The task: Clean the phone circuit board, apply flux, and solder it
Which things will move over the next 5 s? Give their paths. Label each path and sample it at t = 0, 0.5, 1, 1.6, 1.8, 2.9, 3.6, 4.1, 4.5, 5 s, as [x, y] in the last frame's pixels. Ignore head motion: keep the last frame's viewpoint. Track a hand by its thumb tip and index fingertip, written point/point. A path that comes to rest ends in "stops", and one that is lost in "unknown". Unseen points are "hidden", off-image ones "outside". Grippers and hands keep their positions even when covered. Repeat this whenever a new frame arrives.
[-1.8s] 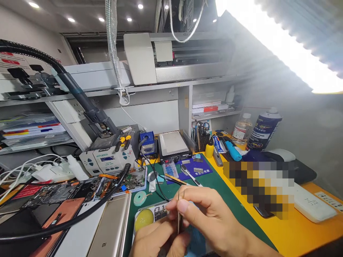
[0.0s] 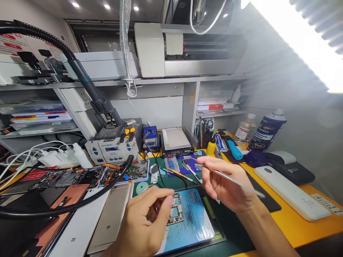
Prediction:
metal tweezers: [230, 179] [200, 176] [202, 183] [208, 187] [208, 189] [197, 184] [198, 194] [194, 194] stops
left hand: [170, 199]/[175, 197] [177, 198]/[179, 196] [175, 205]/[178, 204] [175, 204]/[177, 203] [173, 202]/[177, 205] [169, 190]/[163, 205] [154, 184]/[153, 192] [154, 185]/[153, 191] [154, 185]/[153, 192] [158, 189]/[157, 190]
right hand: [207, 163]/[197, 162] [188, 179]/[177, 186] [185, 193]/[179, 190] [186, 198]/[181, 196] [187, 201]/[181, 197] [184, 195]/[181, 189] [184, 202]/[182, 201] [182, 200]/[180, 203] stops

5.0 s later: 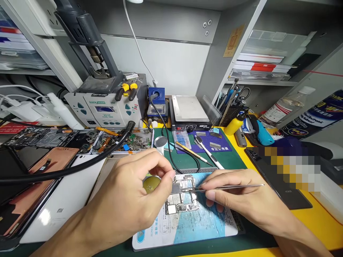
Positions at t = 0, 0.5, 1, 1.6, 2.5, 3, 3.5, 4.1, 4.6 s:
metal tweezers: [224, 187] [222, 185] [221, 184] [222, 184] [196, 186] [195, 187] [214, 172] [215, 183] [217, 184]
round tin of yellow flux: [151, 185] [151, 185] hidden hidden hidden [149, 190] [151, 191] [155, 193] [158, 194]
left hand: [172, 174]/[170, 174] [167, 185]/[169, 188] [170, 208]/[175, 190] [172, 207]/[179, 182] unknown
right hand: [205, 194]/[201, 195] [204, 190]/[200, 193] [204, 189]/[199, 191] [205, 188]/[201, 192] [178, 193]/[177, 192] [176, 193]/[174, 194] [194, 177]/[197, 177] [195, 186]/[195, 192] [195, 188]/[195, 191]

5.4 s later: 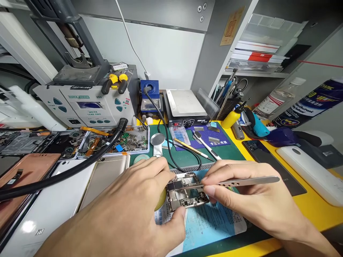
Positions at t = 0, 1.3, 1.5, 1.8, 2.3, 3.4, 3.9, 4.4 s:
metal tweezers: [229, 183] [242, 162] [244, 162] [245, 161] [241, 162] [254, 193] [259, 199] [259, 173]
phone circuit board: [187, 191] [187, 191] [187, 192] [186, 194] [185, 194] [191, 195] stops
left hand: [178, 204]/[174, 199] [177, 203]/[175, 201] [175, 205]/[175, 198] [171, 208]/[172, 197] [173, 208]/[173, 195] [176, 202]/[187, 170] [172, 193]/[195, 167] [177, 197]/[192, 165]
right hand: [203, 188]/[204, 193] [226, 158]/[229, 169] [228, 155]/[232, 167] [232, 153]/[234, 160] [226, 156]/[228, 162] [217, 186]/[219, 200] [224, 190]/[222, 202] [225, 169]/[221, 169]

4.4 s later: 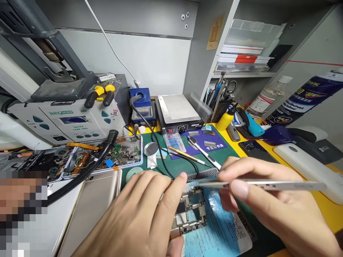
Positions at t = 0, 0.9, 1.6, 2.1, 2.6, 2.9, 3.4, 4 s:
metal tweezers: [257, 186] [233, 151] [225, 149] [221, 153] [190, 171] [200, 190] [202, 198] [199, 203]
round tin of yellow flux: hidden hidden [156, 217] [143, 230] [145, 218] [144, 220] [147, 218] [147, 218]
left hand: [173, 217]/[186, 178] [177, 234]/[176, 179] [182, 238]/[171, 192] outside/[152, 195] [141, 242]/[146, 203] [142, 237]/[151, 204] [148, 238]/[152, 204] [145, 237]/[154, 201]
right hand: [221, 181]/[216, 182] [221, 150]/[214, 153] [210, 147]/[204, 150] [202, 156]/[199, 158] [182, 180]/[179, 171] [179, 204]/[178, 194] [178, 210]/[172, 211] [178, 213]/[168, 217]

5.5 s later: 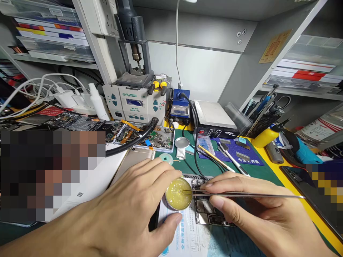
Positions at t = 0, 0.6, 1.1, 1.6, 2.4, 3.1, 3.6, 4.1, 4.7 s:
metal tweezers: [243, 195] [243, 195] [243, 194] [263, 173] [268, 198] [278, 170] [277, 185] [259, 186] [256, 185]
left hand: [174, 209]/[184, 187] [174, 209]/[183, 191] [173, 208]/[184, 189] [172, 203]/[186, 172] [193, 220]/[204, 180] unknown
right hand: [212, 200]/[205, 195] [212, 202]/[204, 195] [213, 199]/[205, 195] [231, 175]/[228, 174] [234, 200]/[230, 198] [259, 165]/[247, 170] [260, 166]/[245, 151] [250, 164]/[236, 160] [254, 161]/[238, 157]

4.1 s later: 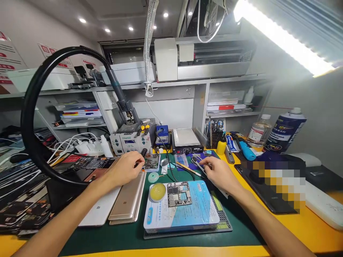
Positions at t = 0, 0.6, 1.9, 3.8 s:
left hand: [147, 164]/[144, 161] [156, 164]/[156, 159] [148, 155]/[149, 156] [134, 159]/[134, 169]
right hand: [205, 166]/[199, 166] [207, 164]/[201, 164] [211, 170]/[205, 169] unknown

